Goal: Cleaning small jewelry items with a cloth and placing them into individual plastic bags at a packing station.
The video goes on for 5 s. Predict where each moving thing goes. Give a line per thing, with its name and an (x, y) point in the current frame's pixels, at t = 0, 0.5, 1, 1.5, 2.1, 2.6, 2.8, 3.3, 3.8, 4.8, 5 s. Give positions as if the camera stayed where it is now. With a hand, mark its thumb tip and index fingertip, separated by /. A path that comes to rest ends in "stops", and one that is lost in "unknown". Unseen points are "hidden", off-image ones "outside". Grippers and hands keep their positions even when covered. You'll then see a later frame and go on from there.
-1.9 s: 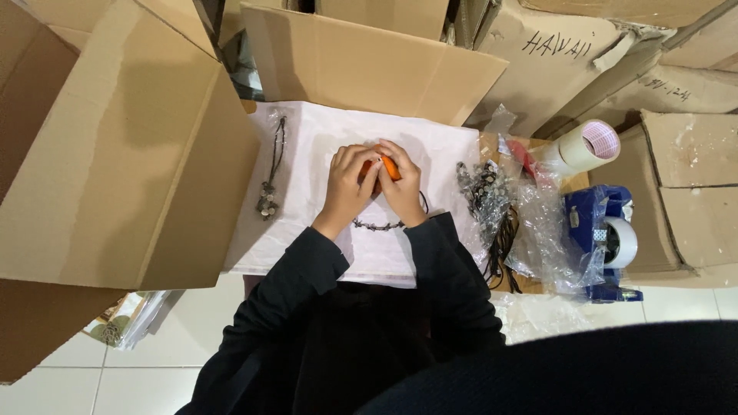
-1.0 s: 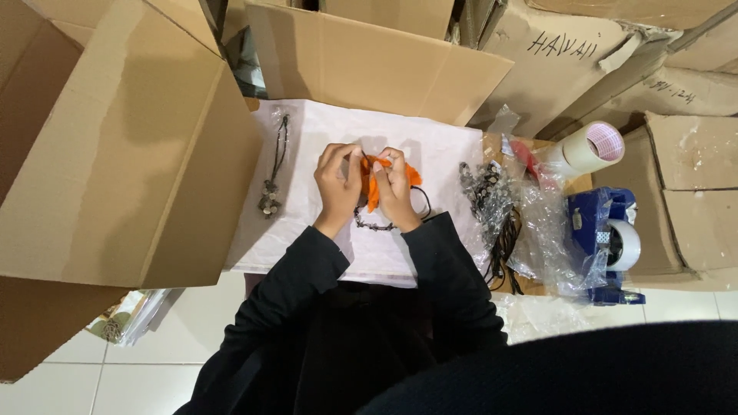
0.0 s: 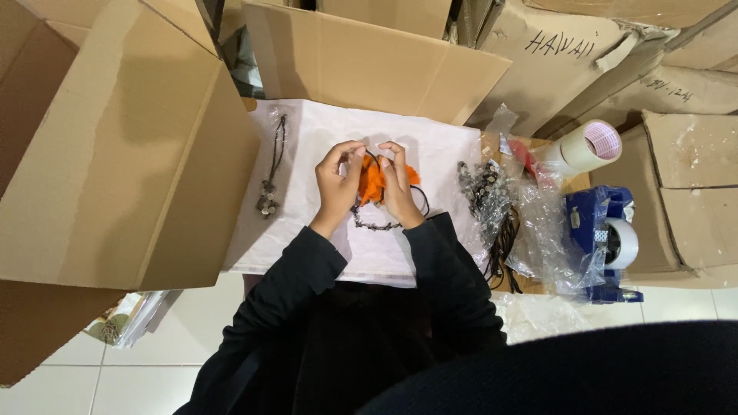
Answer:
orange cloth: (378, 180) (392, 168) (380, 171) (380, 176) (379, 184) (374, 188) (369, 190) (369, 192) (364, 203) (389, 170) (383, 169)
beaded black cord necklace: (363, 211) (370, 200) (371, 201) (371, 204) (368, 209) (371, 211) (371, 209) (375, 209) (377, 210) (389, 190) (384, 187)
left hand: (364, 149)/(364, 143) (367, 153)/(366, 146) (375, 158)/(374, 151) (380, 159)/(382, 152) (368, 157)/(376, 156) (348, 149)/(353, 145) (332, 148)/(337, 141) (311, 140)/(313, 138) (298, 139)/(297, 134) (389, 171)/(385, 156) (377, 163)/(373, 157)
right hand: (386, 160)/(380, 149) (407, 160)/(412, 150) (385, 153)/(390, 140) (384, 155)/(376, 162) (379, 158)/(370, 171) (370, 165)/(366, 184) (368, 170)/(359, 183) (368, 172)/(368, 189) (359, 192)/(349, 192) (393, 148)/(395, 145) (392, 148)/(388, 145)

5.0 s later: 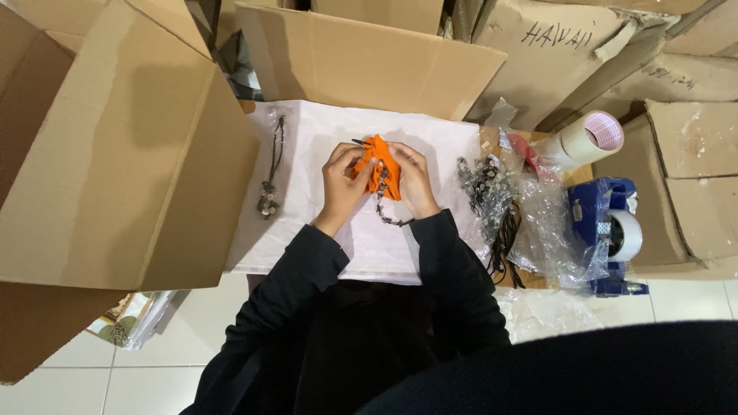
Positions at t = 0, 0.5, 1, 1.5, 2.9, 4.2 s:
right hand: (389, 146)/(385, 142) (393, 149)/(388, 148) (382, 152)/(388, 143) (378, 157)/(384, 139) (380, 155)/(374, 158) (386, 146)/(377, 142)

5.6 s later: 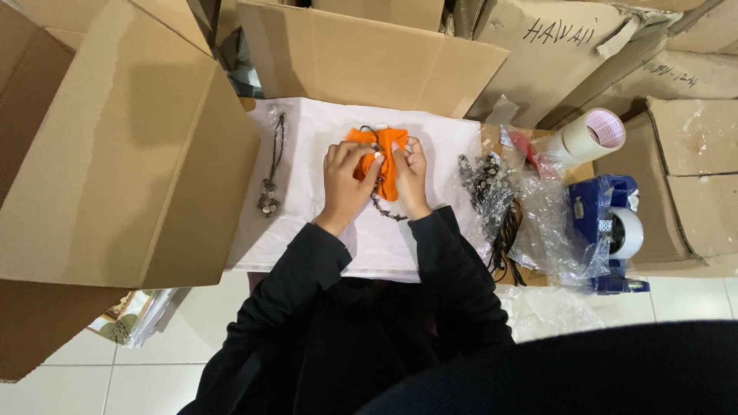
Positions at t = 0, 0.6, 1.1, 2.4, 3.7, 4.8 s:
orange cloth: (382, 159) (387, 160) (376, 169) (374, 179) stops
left hand: (382, 159)/(375, 155) (367, 150)/(364, 149) (369, 153)/(357, 141) (368, 150)/(370, 151) (357, 142)/(362, 142) (364, 147)/(368, 147)
right hand: (396, 144)/(397, 141) (404, 140)/(402, 138) (377, 156)/(382, 150) (383, 157)/(389, 156) (363, 166)/(368, 156) (377, 152)/(365, 152)

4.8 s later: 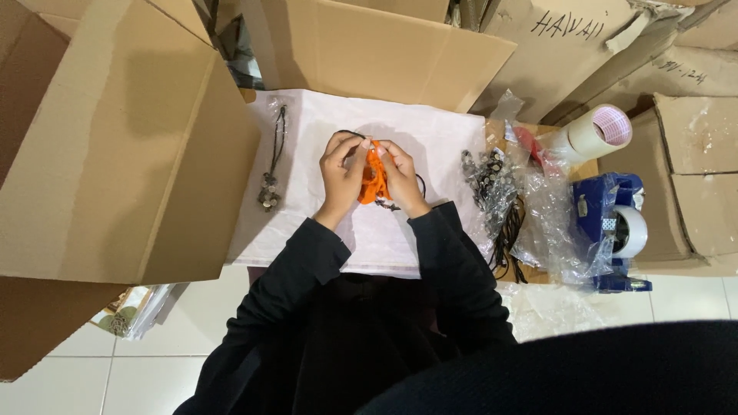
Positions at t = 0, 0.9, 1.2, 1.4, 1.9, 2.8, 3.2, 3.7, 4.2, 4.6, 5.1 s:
orange cloth: (374, 174) (380, 166) (367, 173) (368, 172) (371, 169) (367, 174) (371, 172) (379, 164) (381, 163) (387, 160) (376, 170)
beaded black cord necklace: (369, 165) (376, 164) (358, 153) (359, 148) (358, 148) (350, 145) (358, 144) (368, 142) (371, 147) (373, 149) (363, 143)
left hand: (366, 141)/(370, 141) (359, 138)/(363, 138) (344, 134)/(348, 132) (345, 134)/(350, 134) (342, 134)/(347, 135) (331, 132)/(337, 130) (348, 134)/(352, 122) (367, 141)/(364, 138) (382, 153)/(367, 144) (374, 148)/(369, 141) (368, 140)/(367, 133)
right hand: (379, 146)/(367, 146) (395, 140)/(390, 147) (368, 159)/(371, 160) (369, 155)/(377, 156) (374, 156)/(383, 146) (368, 163)/(358, 158) (375, 153)/(374, 166) (398, 133)/(383, 139) (382, 143)/(378, 150) (408, 131)/(377, 129) (386, 147)/(378, 142)

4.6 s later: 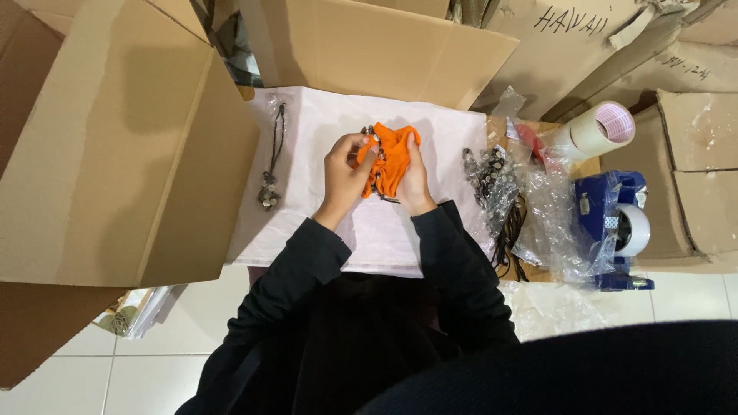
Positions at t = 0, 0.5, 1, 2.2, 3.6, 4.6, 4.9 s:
orange cloth: (387, 159) (376, 169) (376, 170) (381, 169) (372, 174) stops
beaded black cord necklace: (374, 148) (363, 141) (359, 137) (365, 141) (360, 143) (353, 140) (347, 140)
left hand: (374, 146)/(369, 140) (368, 139)/(368, 132) (367, 137)/(366, 127) (366, 141)/(366, 132) (351, 134)/(351, 127) (341, 130)/(341, 122) (335, 127)/(336, 121)
right hand: (409, 130)/(377, 127) (386, 146)/(378, 140) (380, 141)/(372, 141) (391, 141)/(380, 140) (365, 151)/(365, 157) (381, 145)/(385, 157) (363, 164)/(360, 157)

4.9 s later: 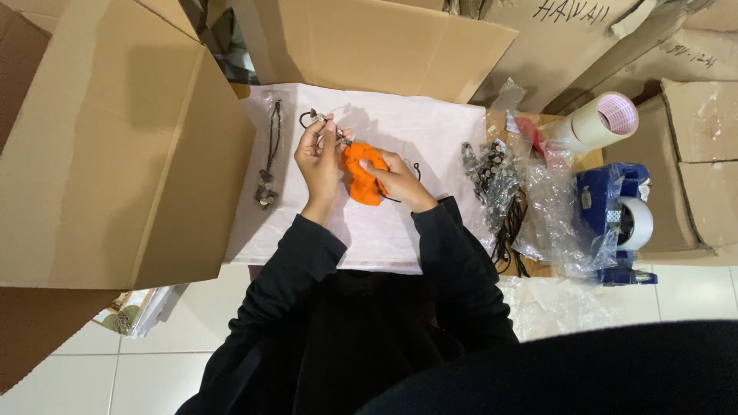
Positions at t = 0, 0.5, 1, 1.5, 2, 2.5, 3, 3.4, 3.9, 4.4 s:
orange cloth: (366, 173) (380, 163) (380, 164) (379, 173) (374, 182) (369, 186) (373, 181) (365, 180) (377, 173) (381, 163)
beaded black cord necklace: (341, 137) (357, 137) (356, 140) (355, 140) (356, 143) (353, 143) (354, 144) (341, 139) (354, 135) (361, 136)
left hand: (329, 124)/(330, 118) (354, 135)/(345, 123) (350, 131)/(340, 120) (348, 130)/(337, 121) (353, 134)/(342, 123) (352, 133)/(342, 124) (355, 134)/(345, 124) (334, 126)/(325, 118) (369, 139)/(339, 109) (362, 136)/(332, 113)
right hand: (358, 161)/(355, 154) (390, 125)/(391, 136) (387, 129)/(374, 124) (391, 132)/(383, 144) (372, 145)/(377, 143) (364, 153)/(369, 153) (369, 149)/(367, 142) (356, 167)/(354, 143) (373, 142)/(368, 149) (395, 129)/(390, 131)

